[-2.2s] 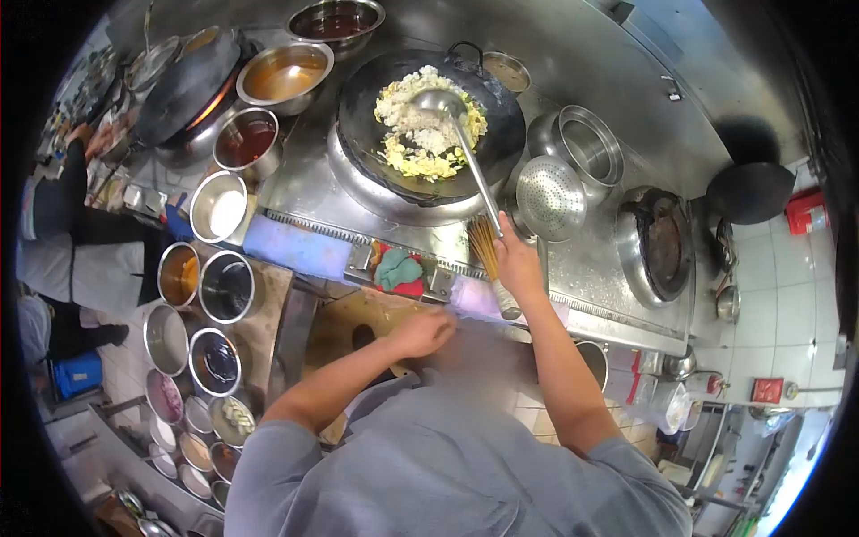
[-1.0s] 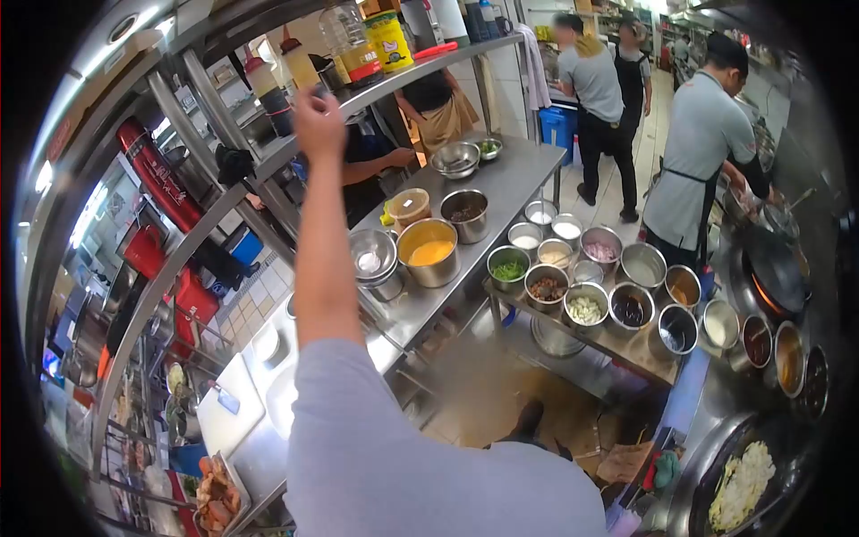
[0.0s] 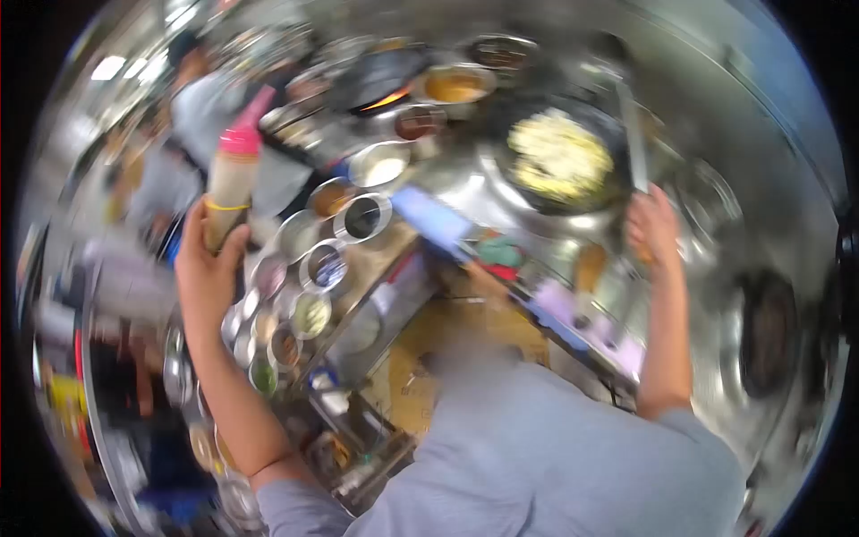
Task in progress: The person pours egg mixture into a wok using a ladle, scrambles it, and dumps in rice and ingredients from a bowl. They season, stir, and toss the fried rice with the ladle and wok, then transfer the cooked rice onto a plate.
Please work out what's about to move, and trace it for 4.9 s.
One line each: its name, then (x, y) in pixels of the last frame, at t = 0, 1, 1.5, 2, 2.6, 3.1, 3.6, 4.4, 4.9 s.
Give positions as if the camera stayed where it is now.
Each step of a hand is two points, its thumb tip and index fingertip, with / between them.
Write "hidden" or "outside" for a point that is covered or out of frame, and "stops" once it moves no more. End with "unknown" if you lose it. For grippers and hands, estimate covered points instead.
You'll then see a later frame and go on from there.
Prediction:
steel ladle with wooden handle: (629, 124) (598, 143) (568, 182) (570, 177) (573, 171) (597, 145) (562, 169) (549, 168) (547, 163)
squeeze bottle with red cap: (232, 181) (438, 121) (56, 401) hidden hidden hidden hidden hidden hidden
egg fried rice: (560, 154) (560, 154) (560, 154) (560, 154) (560, 154) (560, 154) (556, 148) (550, 115) (546, 133)
left hand: (244, 227)/(216, 195) (444, 150)/(427, 138) (59, 396)/(61, 396) unknown
right hand: (637, 194)/(641, 182) (617, 226)/(624, 201) (588, 221)/(580, 201) unknown

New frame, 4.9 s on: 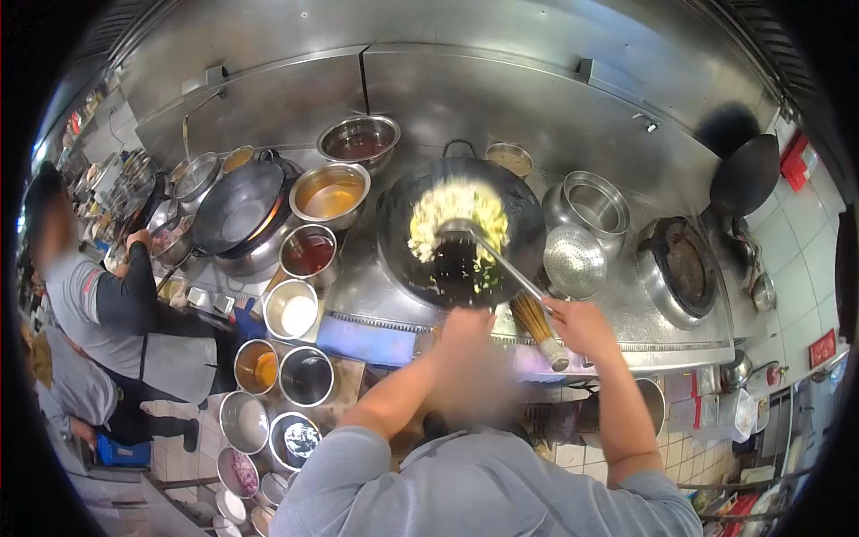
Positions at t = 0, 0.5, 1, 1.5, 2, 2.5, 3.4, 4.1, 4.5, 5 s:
steel ladle with wooden handle: (498, 258) (513, 253) (498, 269) (521, 184) (517, 164) (527, 175) (500, 217) (500, 176) (467, 176) (488, 203)
black wok with loop handles: (460, 234) (460, 219) stops
egg fried rice: (458, 217) (463, 210) (461, 210) (474, 208) (467, 216) (463, 221) (461, 206) (461, 221) (460, 221) (463, 211)
left hand: (498, 318)/(488, 322) (485, 288)/(476, 290) (488, 287)/(477, 288) (488, 285)/(478, 288) (488, 287)/(475, 290) (487, 283)/(475, 286) (484, 288)/(470, 292) stops
right hand: (558, 323)/(548, 301) (570, 266)/(553, 269) (531, 317)/(518, 300) (529, 120)/(539, 138) (533, 112)/(535, 130) (524, 113)/(530, 128) (514, 181)/(524, 198) (501, 106)/(506, 120) (473, 121)/(484, 139) (492, 170)/(500, 189)

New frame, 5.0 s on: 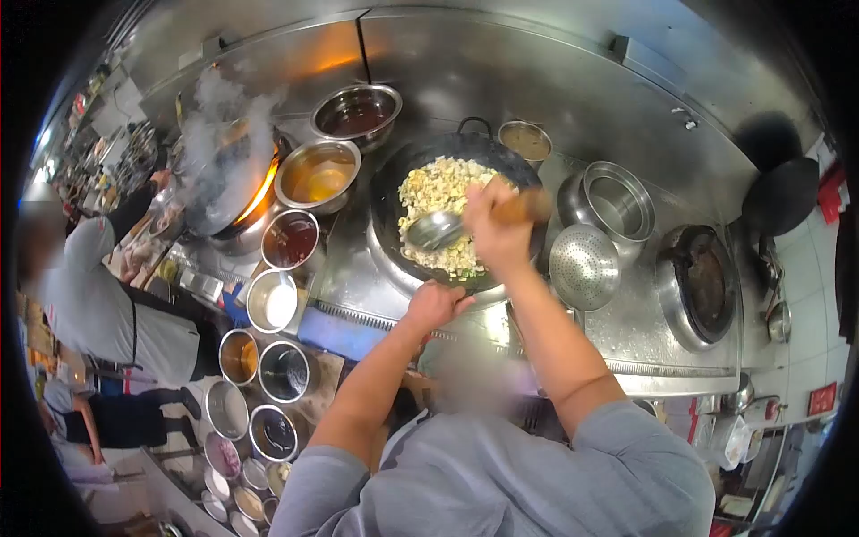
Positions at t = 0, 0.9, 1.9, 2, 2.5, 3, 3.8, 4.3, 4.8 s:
steel ladle with wooden handle: (470, 219) (513, 162) (520, 190) (501, 225) (495, 274) (486, 255) (486, 269) (495, 260) (513, 269)
black wok with loop handles: (456, 212) (464, 205) (459, 210) (453, 212) (445, 245) (445, 241) (435, 240) (445, 246) (447, 255)
egg fried rice: (451, 212) (460, 211) (456, 231) (452, 232) (441, 278) (448, 229) (434, 261) (445, 233) (446, 225)
left hand: (473, 299)/(454, 300) (483, 297)/(464, 297) (476, 298)/(459, 301) (474, 297)/(458, 301) (480, 333)/(466, 335) (472, 342)/(460, 344) (475, 331)/(464, 329) (478, 340)/(464, 342) (473, 356)/(459, 358)
right hand: (478, 175)/(487, 201) (539, 93)/(540, 113) (525, 96)/(533, 125) (542, 151)/(540, 180) (575, 215)/(570, 243) (550, 218)/(550, 239) (574, 218)/(575, 240) (566, 231)/(563, 250) (569, 234)/(565, 252)

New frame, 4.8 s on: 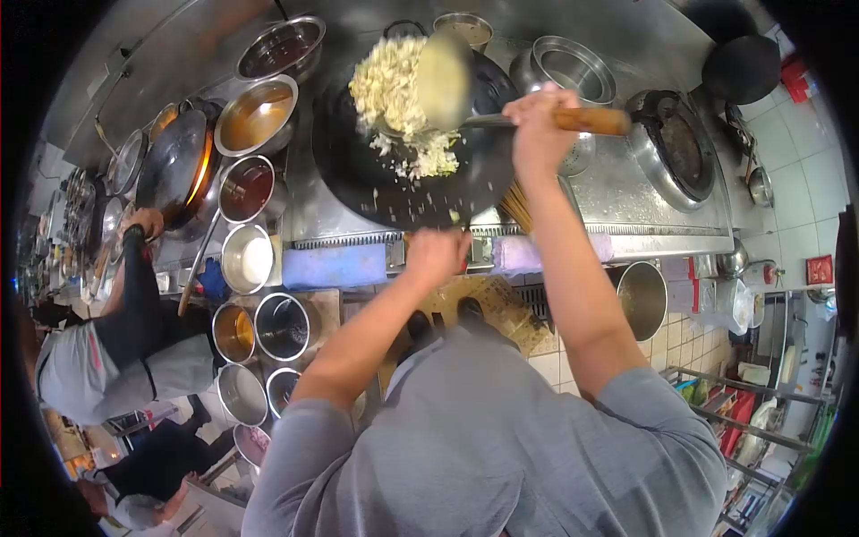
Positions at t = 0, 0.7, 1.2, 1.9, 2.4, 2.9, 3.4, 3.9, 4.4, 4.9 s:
steel ladle with wooden handle: (493, 122) (512, 139) (468, 133) (468, 57) (459, 46) (442, 45) (476, 95) (481, 141) (474, 131) (469, 144)
black wok with loop handles: (416, 130) (419, 136) (406, 109) (406, 104) (417, 100) stops
green cloth: hidden hidden hidden hidden hidden hidden (442, 248) (361, 262) (358, 254) (358, 254)
red and yellow cloth: hidden (450, 255) (450, 255) (450, 255) (450, 255) (450, 255) (450, 255) (450, 255) (440, 231) (427, 176)
egg fried rice: (407, 102) (412, 130) (412, 137) (416, 109) stops
left hand: (472, 237)/(457, 244) (479, 215)/(460, 227) (481, 201)/(465, 209) (448, 178)/(437, 181) (450, 179)/(436, 182) (449, 174)/(435, 177) (442, 260)/(425, 230) (394, 259)/(373, 226) (418, 252)/(418, 247) (457, 206)/(445, 187)
right hand: (544, 75)/(543, 94) (585, 72)/(583, 94) (561, 66)/(561, 87) outside outside outside (489, 49)/(502, 72) (516, 178)/(506, 167) (512, 193)/(501, 171) (517, 208)/(512, 175)

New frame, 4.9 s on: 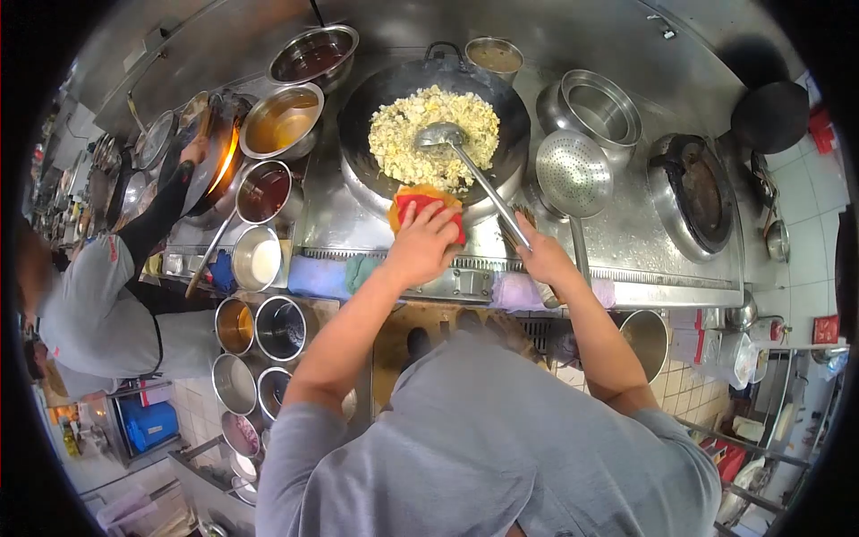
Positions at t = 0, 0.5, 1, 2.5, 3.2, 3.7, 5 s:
steel ladle with wooden handle: (481, 179) (496, 131) (469, 145) (464, 182) (466, 194) (453, 175) (465, 192)
black wok with loop handles: (434, 132) (429, 131) (422, 136) (425, 166) (420, 157) (423, 125) (421, 164)
red and yellow cloth: (427, 212) (442, 221) (432, 222) (455, 293) (434, 242) (424, 217) hidden
egg fried rice: (434, 137) (434, 137) (434, 138) (411, 104) (409, 115) (419, 119) (408, 112)
left hand: (457, 241)/(448, 221) (447, 219)/(440, 210) (445, 216)/(433, 215) (479, 270)/(461, 268) (471, 270)/(457, 270) (443, 214)/(431, 211) (475, 284)/(451, 281)
right hand: (519, 248)/(520, 214) (513, 171)/(511, 169) (501, 206)/(505, 182) (515, 269)/(511, 220) (521, 299)/(520, 258) (499, 251)/(501, 227) (532, 291)/(525, 251)

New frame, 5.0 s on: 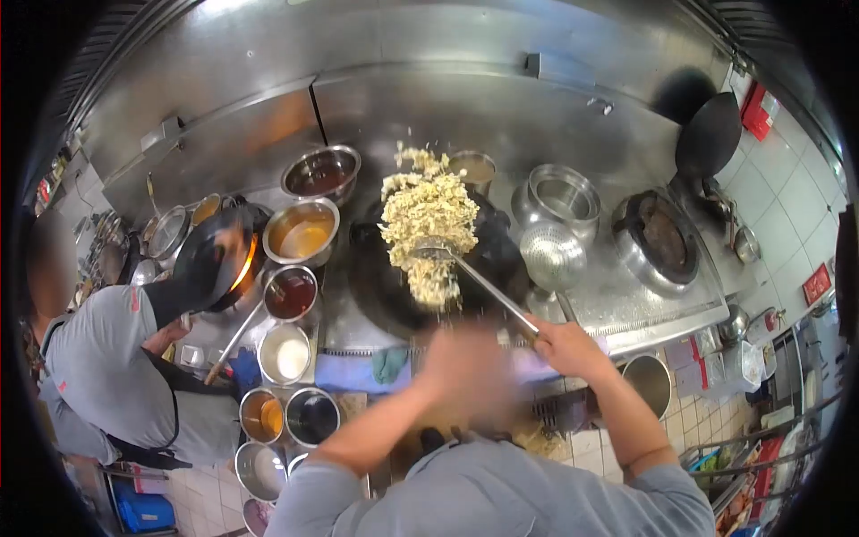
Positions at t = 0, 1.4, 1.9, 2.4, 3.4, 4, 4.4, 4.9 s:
steel ladle with wooden handle: (478, 277) (473, 241) (465, 242) (473, 283) (479, 253) (483, 237) (461, 244) (494, 264)
black wok with loop handles: (438, 262) (429, 271) (427, 240) (429, 235) (436, 236) stops
egg fried rice: (428, 220) (413, 219) (422, 240) (424, 232) stops
left hand: (495, 347)/(475, 350) (496, 345)/(477, 349) (465, 301)/(454, 303) (457, 300)/(444, 299) (455, 303)/(442, 303) stops
right hand: (541, 341)/(529, 313) (545, 302)/(533, 274) (523, 300)/(510, 289) (514, 310)/(512, 307) (505, 291)/(506, 284) (507, 287)/(510, 276) (488, 291)/(492, 282) (529, 316)/(528, 307)

